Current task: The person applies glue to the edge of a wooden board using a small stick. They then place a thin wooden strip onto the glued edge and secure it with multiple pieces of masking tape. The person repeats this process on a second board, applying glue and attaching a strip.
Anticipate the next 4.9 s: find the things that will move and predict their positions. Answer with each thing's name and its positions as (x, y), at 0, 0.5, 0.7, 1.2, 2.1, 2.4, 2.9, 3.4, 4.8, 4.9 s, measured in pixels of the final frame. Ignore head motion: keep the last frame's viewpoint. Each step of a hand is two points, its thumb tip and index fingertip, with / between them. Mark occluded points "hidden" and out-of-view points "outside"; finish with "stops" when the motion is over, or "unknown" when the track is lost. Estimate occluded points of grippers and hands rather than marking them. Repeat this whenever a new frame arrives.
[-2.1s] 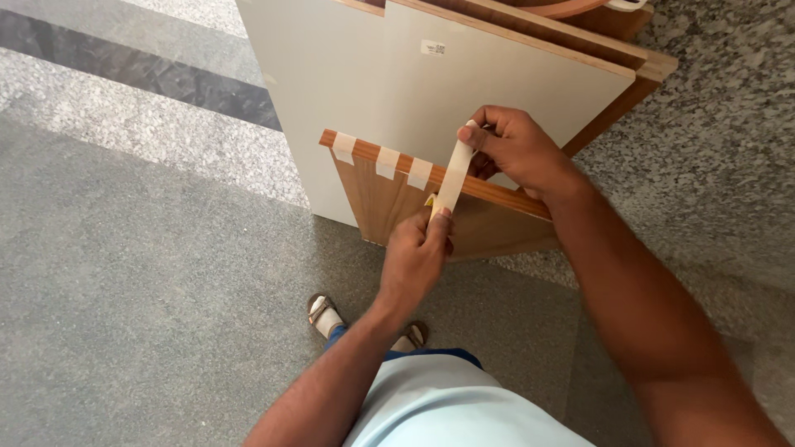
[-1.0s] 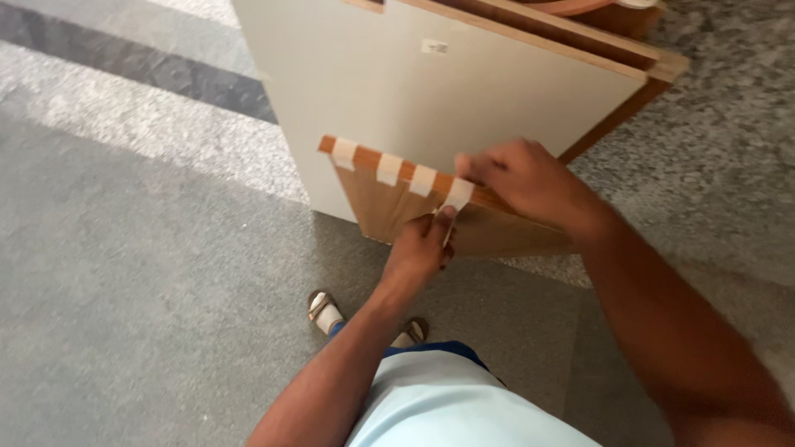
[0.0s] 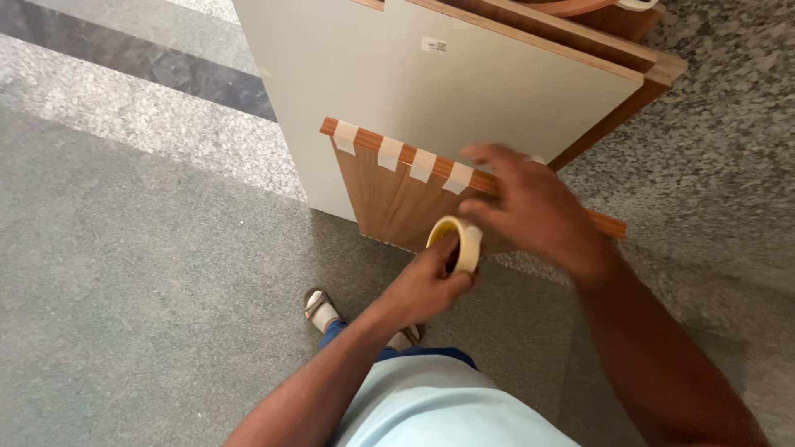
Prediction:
masking tape roll: (455, 246) (470, 249) (470, 225) (465, 229) (466, 229) (467, 229) (467, 263) (494, 242) (496, 248) (493, 252)
left hand: (469, 272)/(472, 261) (482, 246)/(482, 272) (479, 225)/(482, 251) (471, 216)/(476, 244) (471, 209)/(473, 241) (469, 210)/(476, 241) (468, 225)/(477, 245) (510, 270)/(520, 262) (506, 225)/(509, 254) (504, 227)/(508, 253)
right hand: (462, 212)/(474, 165) (505, 172)/(505, 176) (504, 148)/(501, 152) (480, 172)/(486, 181) (473, 211)/(502, 201) (471, 213)/(503, 200) (467, 211)/(501, 192) (516, 236)/(517, 216) (521, 176)/(506, 184) (530, 192)/(514, 188)

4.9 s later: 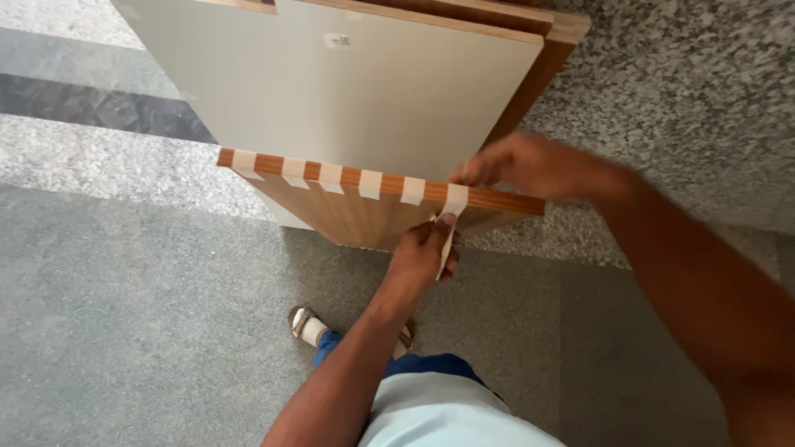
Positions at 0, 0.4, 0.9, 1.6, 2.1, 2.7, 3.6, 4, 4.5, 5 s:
masking tape roll: (442, 242) (442, 240) (453, 249) (459, 229) (463, 240) (460, 239) (491, 241) (493, 241) (487, 242) (477, 245)
left hand: (446, 215)/(458, 240) (431, 216)/(451, 238) (470, 277)/(477, 261) (475, 227)/(485, 251) (471, 217)/(475, 249) (464, 214)/(471, 245) (510, 271)/(514, 267) (499, 236)/(508, 266) (495, 244)/(504, 267) (486, 235)/(495, 265)
right hand: (459, 177)/(449, 175) (436, 215)/(465, 185) (471, 225)/(470, 181) (488, 151)/(491, 151) (448, 194)/(433, 195) (458, 216)/(474, 191) (514, 232)/(512, 215) (518, 155)/(523, 165) (507, 155)/(512, 162) (485, 187)/(484, 192)

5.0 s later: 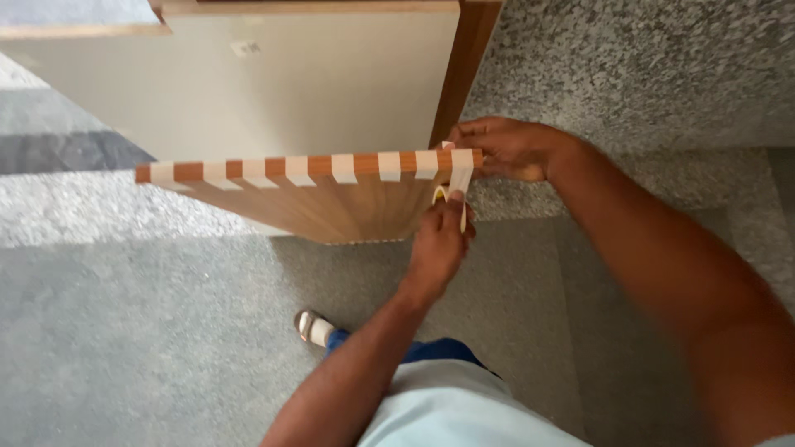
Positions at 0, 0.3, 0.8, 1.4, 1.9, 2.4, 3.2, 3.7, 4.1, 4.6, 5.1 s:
wood-grain board with taped edge: (335, 202) (334, 211) (336, 204) (337, 202) (318, 198) (299, 197) (294, 186) (290, 195) (302, 192) (290, 194) (275, 190)
masking tape roll: (450, 207) (453, 215) (452, 207) (451, 248) (188, 237) (128, 136) (165, 130) (245, 129) (249, 124) (215, 125) (86, 149)
left hand: (456, 195)/(471, 224) (458, 198)/(474, 226) (456, 189)/(472, 220) (451, 234)/(456, 262) (251, 237)/(228, 225) (195, 172)/(174, 154) (224, 173)/(206, 146) (275, 165)/(264, 138) (291, 161)/(280, 144) (269, 174)/(250, 142) (157, 168)/(126, 144)
right hand: (446, 148)/(446, 153) (437, 158)/(415, 160) (455, 178)/(454, 160) (446, 179)/(449, 155) (445, 168)/(449, 140) (457, 162)/(467, 135) (411, 174)/(418, 136) (319, 170)/(328, 139) (320, 170)/(327, 141) (318, 177)/(320, 130) (318, 168)/(321, 129)

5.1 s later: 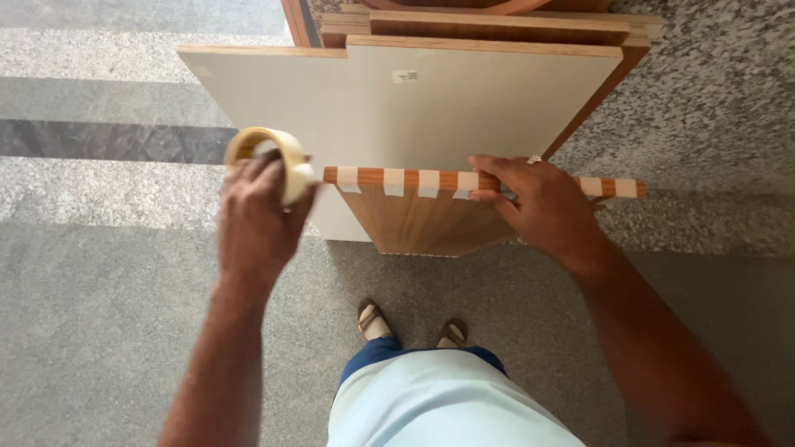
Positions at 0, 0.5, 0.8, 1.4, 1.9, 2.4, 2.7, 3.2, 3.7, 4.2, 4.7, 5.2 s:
wood-grain board with taped edge: (441, 217) (443, 223) (456, 230) (454, 231) (453, 228) (470, 235) (471, 232) (340, 238) (141, 134) outside outside outside
masking tape roll: (268, 164) (309, 162) (298, 172) (295, 179) (280, 195) (335, 199) (325, 201) (182, 199) outside outside outside outside
left hand: (320, 185)/(299, 161) (355, 199)/(346, 173) (345, 193)/(329, 173) (340, 183)/(327, 179) (314, 191)/(313, 184) (378, 219)/(367, 200) (361, 218)/(351, 205) (218, 198)/(210, 183) outside outside outside outside
right hand: (471, 198)/(473, 161) (577, 214)/(589, 187) (659, 202)/(648, 202) (642, 205)/(631, 221) (659, 201)/(664, 198) (585, 231)/(610, 209) (570, 226)/(593, 197) (406, 261)/(417, 236) (171, 107)/(192, 77) (136, 14)/(155, 0) outside outside

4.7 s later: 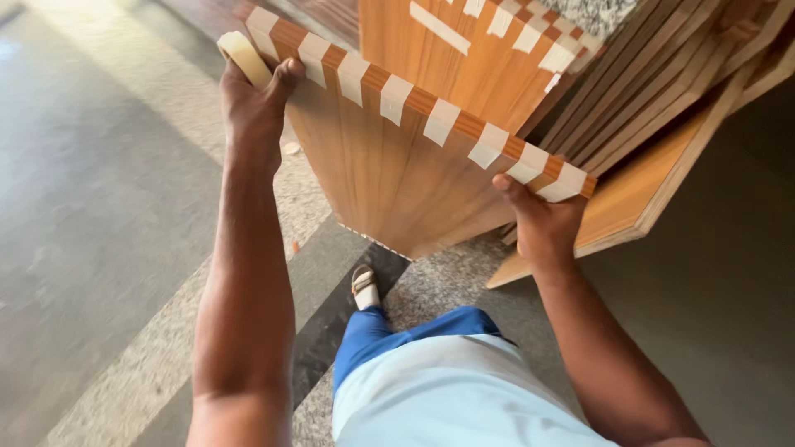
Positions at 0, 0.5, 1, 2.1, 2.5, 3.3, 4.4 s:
wood-grain board with taped edge: (404, 168) (404, 127) (402, 118) (427, 111) (459, 122) stops
masking tape roll: (245, 60) (299, 7) outside (336, 7) (482, 79) (720, 101) outside
left hand: (302, 58)/(284, 44) (348, 12)/(335, 10) (362, 1)/outside outside (513, 112)/(502, 115) (710, 116)/(696, 77) outside
right hand: (501, 183)/(522, 164) (492, 129)/(510, 116) (485, 107)/(504, 95) (516, 105)/(532, 147) (550, 179)/(549, 188) (785, 244)/(745, 242) (783, 68)/(787, 14)

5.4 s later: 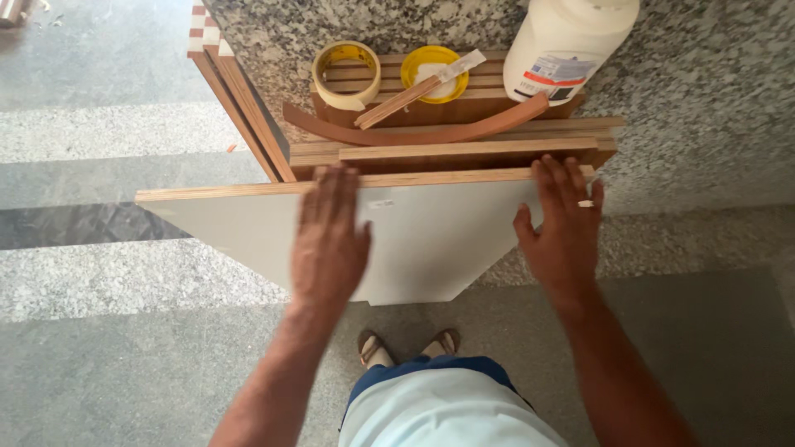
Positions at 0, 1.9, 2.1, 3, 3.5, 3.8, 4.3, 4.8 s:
small wooden glue stick: (420, 89) hidden hidden (519, 22) (524, 24) (517, 43) (328, 206) (341, 209)
right hand: (524, 207)/(541, 162) (538, 195)/(554, 161) (538, 195)/(555, 161) (534, 194)/(552, 160) stops

